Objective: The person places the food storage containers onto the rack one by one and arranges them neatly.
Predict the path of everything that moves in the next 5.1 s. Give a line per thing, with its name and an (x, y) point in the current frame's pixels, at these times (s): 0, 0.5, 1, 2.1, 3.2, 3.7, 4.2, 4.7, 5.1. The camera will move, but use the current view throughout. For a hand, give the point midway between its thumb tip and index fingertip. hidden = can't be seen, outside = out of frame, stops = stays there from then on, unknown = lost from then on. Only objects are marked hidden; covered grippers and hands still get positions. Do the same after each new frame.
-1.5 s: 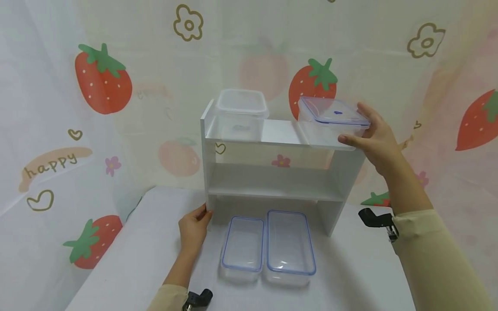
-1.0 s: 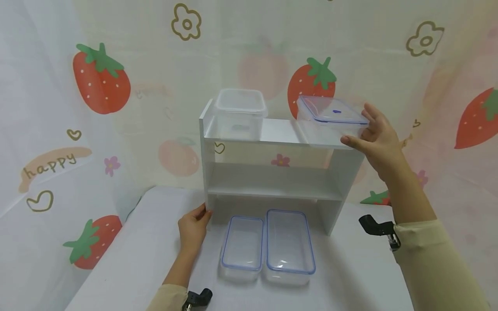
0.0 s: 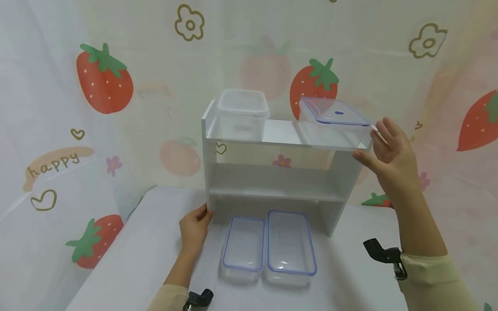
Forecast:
right hand: (357, 138) (357, 157) (354, 176) (332, 212) (306, 238) (300, 247) (295, 253) (291, 254) (290, 254)

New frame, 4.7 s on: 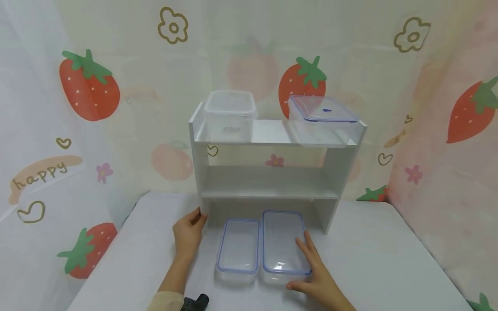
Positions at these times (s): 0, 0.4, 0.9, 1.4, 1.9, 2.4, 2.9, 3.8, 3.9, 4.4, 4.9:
large clear rectangular container with blue-rimmed lid: (286, 248) (285, 248) (286, 248) (286, 247) (286, 246) (285, 244) (277, 245) (266, 215) (263, 212) (251, 200) (243, 192)

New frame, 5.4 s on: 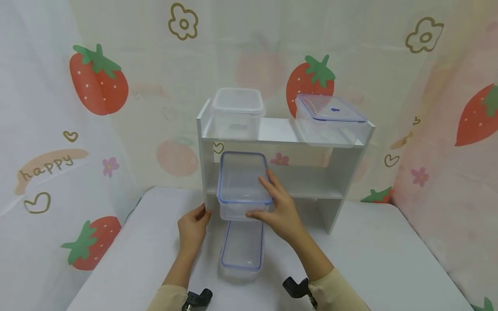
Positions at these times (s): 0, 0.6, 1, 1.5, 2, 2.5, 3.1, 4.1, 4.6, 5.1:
large clear rectangular container with blue-rimmed lid: (244, 184) (239, 178) (236, 174) (234, 170) stops
right hand: (251, 192) (245, 185) (241, 180) (239, 176) (238, 175) (237, 175) (236, 176) (245, 183) (247, 196) (248, 215)

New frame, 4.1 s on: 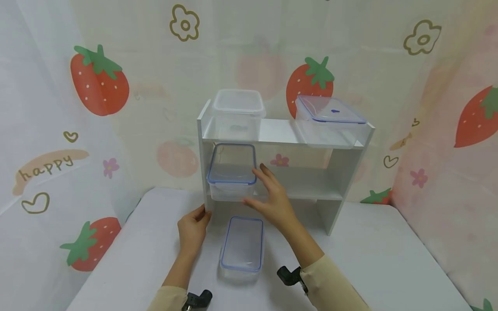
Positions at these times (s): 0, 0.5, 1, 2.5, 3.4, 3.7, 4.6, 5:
right hand: (245, 183) (247, 196) (248, 215) (246, 242) (244, 251) stops

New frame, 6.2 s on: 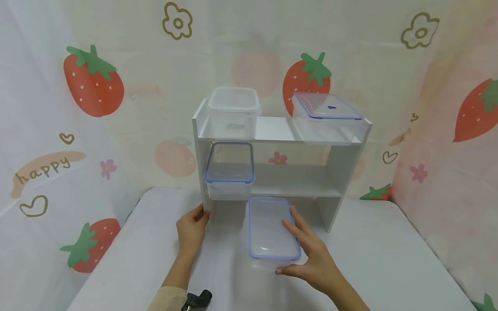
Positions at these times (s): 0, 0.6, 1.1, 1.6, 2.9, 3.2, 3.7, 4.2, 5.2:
small clear rectangular container with blue-rimmed lid: (272, 233) (293, 219) (306, 201) (311, 186) (307, 172) stops
right hand: (275, 239) (295, 227) (308, 209) (313, 193) (304, 176) stops

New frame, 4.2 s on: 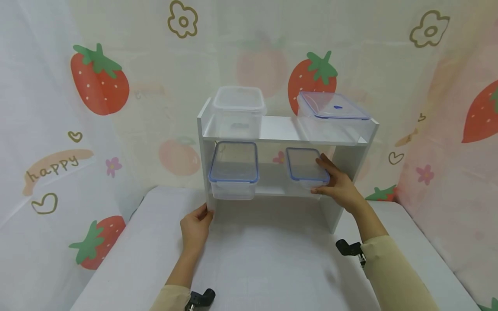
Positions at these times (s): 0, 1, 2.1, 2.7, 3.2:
right hand: (307, 173) (308, 172) (313, 177) (320, 184) (320, 191)

